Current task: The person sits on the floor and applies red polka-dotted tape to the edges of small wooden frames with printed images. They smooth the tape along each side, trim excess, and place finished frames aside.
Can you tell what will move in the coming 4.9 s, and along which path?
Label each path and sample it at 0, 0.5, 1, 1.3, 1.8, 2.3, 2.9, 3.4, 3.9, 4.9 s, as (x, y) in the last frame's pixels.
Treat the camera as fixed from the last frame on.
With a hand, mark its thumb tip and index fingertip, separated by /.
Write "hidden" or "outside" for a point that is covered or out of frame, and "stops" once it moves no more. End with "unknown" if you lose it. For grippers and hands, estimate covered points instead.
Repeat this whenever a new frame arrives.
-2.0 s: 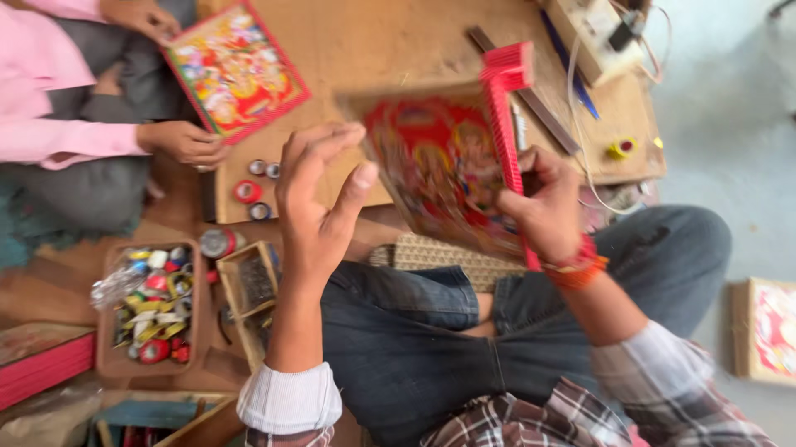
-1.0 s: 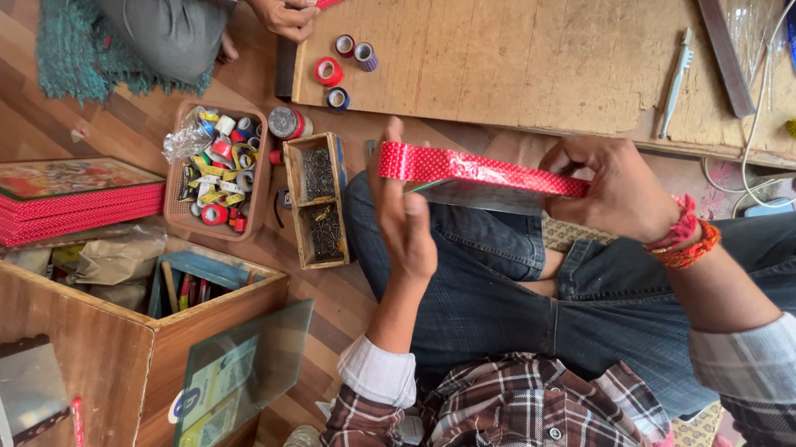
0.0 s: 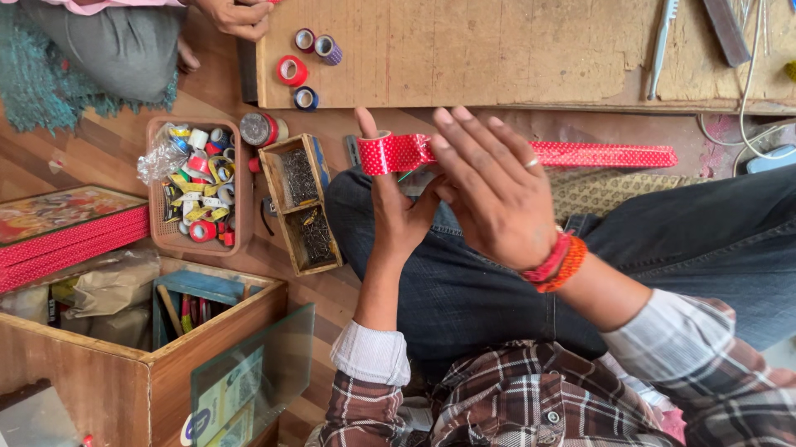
wooden frame with printed deity picture: (547, 161) (553, 158) (519, 170) (529, 168) (497, 173) (470, 170) (492, 167) (502, 222) (533, 217) (474, 164)
red polka-dot tape roll: (378, 154) (373, 157) (380, 150) (377, 146) (301, 156) (288, 154) (271, 182) (403, 278) (421, 227) (241, 75)
left hand: (449, 175)/(359, 116) (449, 168)/(351, 121) (461, 171)/(354, 117) (461, 171)/(345, 114) (379, 178)/(280, 124) (357, 172)/(275, 127) (376, 193)/(244, 135) (455, 259)/(409, 193) (490, 239)/(458, 200) (323, 111)/(299, 50)
right hand: (441, 184)/(437, 135) (431, 170)/(419, 135) (561, 170)/(548, 141) (655, 168)/(656, 144) (667, 153)/(656, 136) (604, 169)/(621, 151) (663, 140)/(768, 98) (509, 215)/(528, 167) (514, 255)/(551, 188) (534, 153)/(541, 136)

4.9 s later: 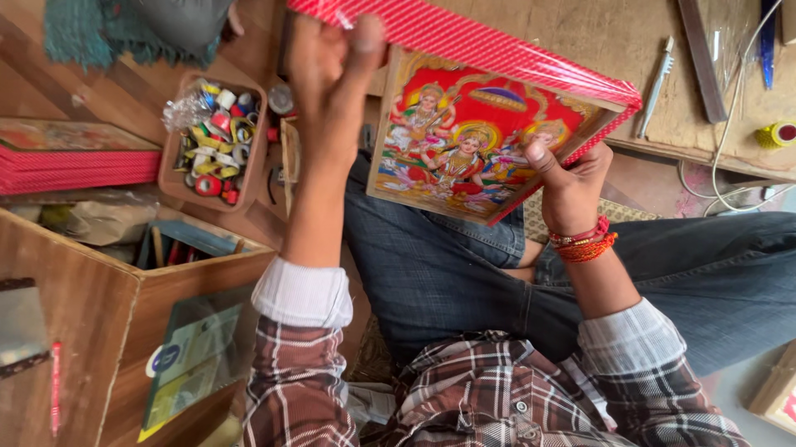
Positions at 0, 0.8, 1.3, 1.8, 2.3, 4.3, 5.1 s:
wooden frame with printed deity picture: (479, 137) (492, 145) (507, 165) (517, 172) (514, 171) (517, 189) (521, 182)
red polka-dot tape roll: (308, 4) (361, 25) (395, 30) (416, 35) (402, 39) (359, 106) (360, 109)
left hand: (369, 46)/(357, 1) (446, 39)/(416, 15) (476, 62)/(440, 34) (485, 76)/(464, 54) (498, 85)/(438, 32) (439, 121)/(358, 56) (449, 125)/(340, 68)
right hand: (530, 146)/(538, 133) (616, 146)/(607, 128) (637, 177)/(639, 142) (495, 111)/(516, 71) (579, 121)/(578, 116) unknown

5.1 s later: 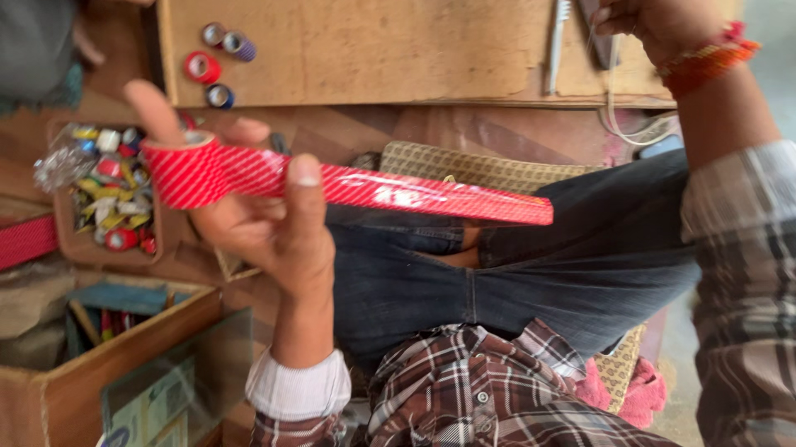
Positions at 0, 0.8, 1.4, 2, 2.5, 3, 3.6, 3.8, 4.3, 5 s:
wooden frame with printed deity picture: (404, 201) (396, 216) (406, 217) (407, 220) (410, 196) (391, 189) (400, 202) (394, 203) (366, 211) (366, 207)
red polka-dot tape roll: (185, 170) (174, 189) (171, 194) (168, 196) (170, 161) (182, 143) (191, 156) (179, 164) (200, 192) (218, 181)
thin clear strip: hidden (472, 92) (496, 99) (496, 105) (501, 68) hidden hidden hidden hidden hidden
left hand: (298, 165)/(153, 121) (296, 180)/(138, 133) (293, 186)/(131, 142) (287, 184)/(130, 145) (286, 151)/(140, 118) (302, 134)/(156, 88) (308, 149)/(169, 100) (295, 152)/(151, 111) (305, 174)/(175, 136) (316, 184)/(205, 125)
right hand: outside (468, 113)/(480, 48) (494, 115)/(504, 56) (509, 114)/(531, 44) (540, 147)/(533, 128) (452, 204)/(450, 162) (518, 228)/(517, 200) (497, 225)/(507, 190) (415, 221)/(406, 187) (371, 231)/(328, 183)

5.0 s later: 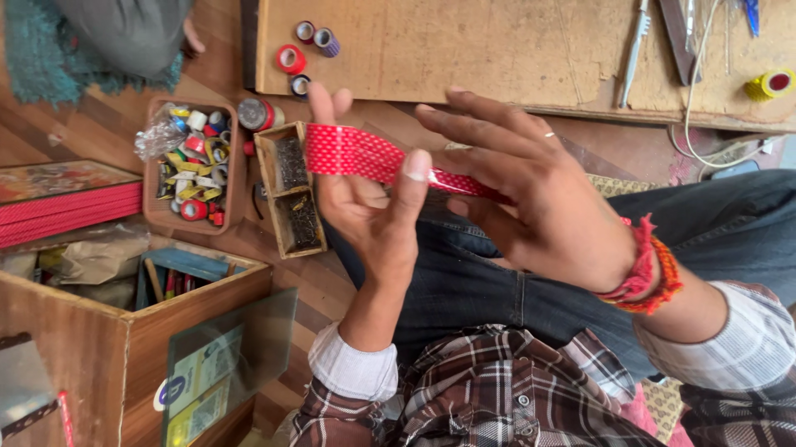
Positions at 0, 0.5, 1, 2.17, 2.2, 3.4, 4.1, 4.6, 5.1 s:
wooden frame with printed deity picture: (460, 186) (487, 185) (543, 212) (528, 248) (528, 248) (512, 245) (510, 246) (503, 247) (497, 242)
red polka-dot tape roll: (330, 149) (342, 139) (409, 172) (396, 229) (396, 228) (388, 226) (387, 225) (379, 223) (373, 212)
left hand: (418, 159)/(323, 100) (448, 176)/(326, 87) (516, 226)/(405, 116) (505, 289)/(395, 164) (504, 287)/(394, 163) (497, 281)/(408, 163) (493, 284)/(399, 166) (485, 288)/(401, 164) (467, 262)/(408, 163)
right hand: (461, 210)/(431, 158) (525, 207)/(551, 171) (580, 239)/(609, 213) (576, 296)/(591, 262) (575, 293)/(595, 263) (607, 277)/(661, 220) (603, 279)/(664, 233) (596, 263)/(627, 239) (560, 285)/(569, 259)

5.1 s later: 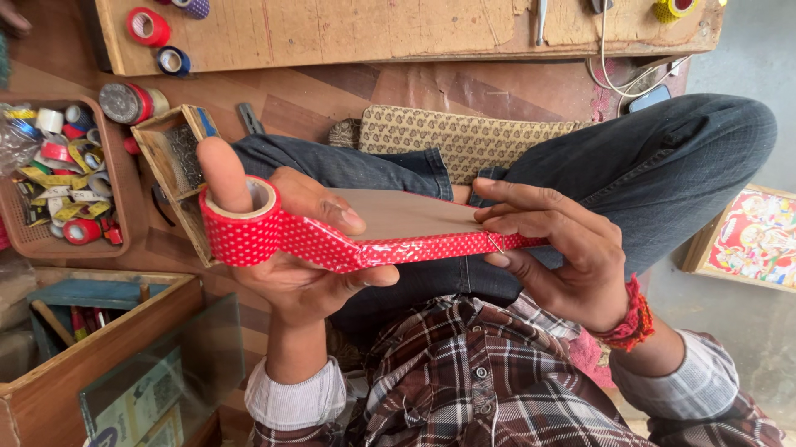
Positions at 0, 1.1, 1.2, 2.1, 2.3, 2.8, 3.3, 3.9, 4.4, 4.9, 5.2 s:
wooden frame with printed deity picture: (410, 223) (429, 130) (437, 125) (442, 131) (442, 134) (430, 132) (428, 129) (426, 150) (473, 155) (423, 162) (395, 160)
red polka-dot tape roll: (243, 221) (213, 11) (223, 9) (259, 38) (262, 31) (260, 33) (259, 24) (244, 78) (256, 102) (249, 112) (256, 124)
left hand: (373, 260)/(282, 149) (198, 38)/(228, 2) (248, 45)/(254, 7) (314, 44)/(306, 37) (312, 47)/(304, 35) (313, 48)/(303, 31) (277, 44)/(291, 19) (302, 73)/(235, 39) (304, 92)/(254, 52) (302, 101)/(255, 63) (293, 110)/(255, 69)
right hand: (487, 253)/(492, 225) (542, 127)/(544, 118) (547, 122)/(550, 111) (606, 97)/(592, 101) (620, 60)/(604, 57) (575, 113)/(538, 39) (318, 51)/(366, 22) (385, 92)/(396, 67) (381, 144)/(344, 81) (588, 161)/(592, 113) (423, 157)/(415, 108)

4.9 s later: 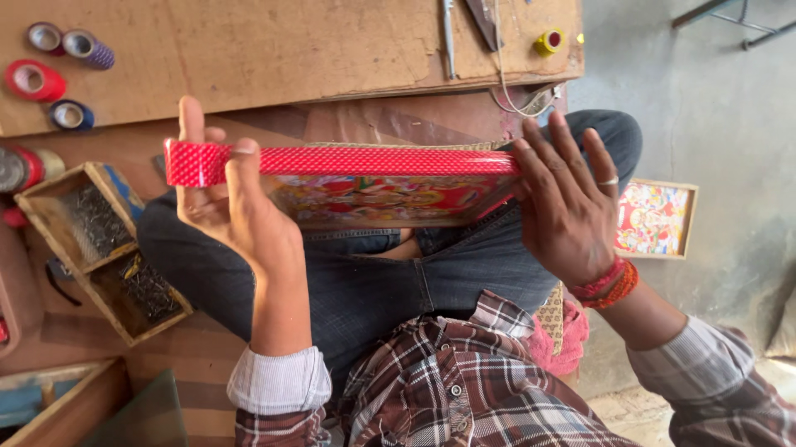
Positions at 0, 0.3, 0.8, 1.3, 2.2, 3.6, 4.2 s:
wooden frame with printed deity picture: (379, 192) (352, 195) (374, 204) (374, 189) (343, 161) (412, 151) (410, 156)
red polka-dot tape roll: (189, 163) (198, 174) (215, 161) (210, 154) (508, 68) (227, 62) (218, 73)
left hand: (248, 146)/(193, 112) (239, 156)/(192, 118) (195, 184)/(200, 123) (244, 141)/(194, 113) (568, 123)/(489, 101) (315, 67)/(276, 42) (310, 76)/(279, 48)
right hand: (520, 176)/(517, 135) (378, 188)/(367, 144) (288, 179)/(246, 141) (437, 176)/(410, 143) (467, 181)/(471, 163) (511, 140)/(515, 115) (524, 136)/(525, 112)

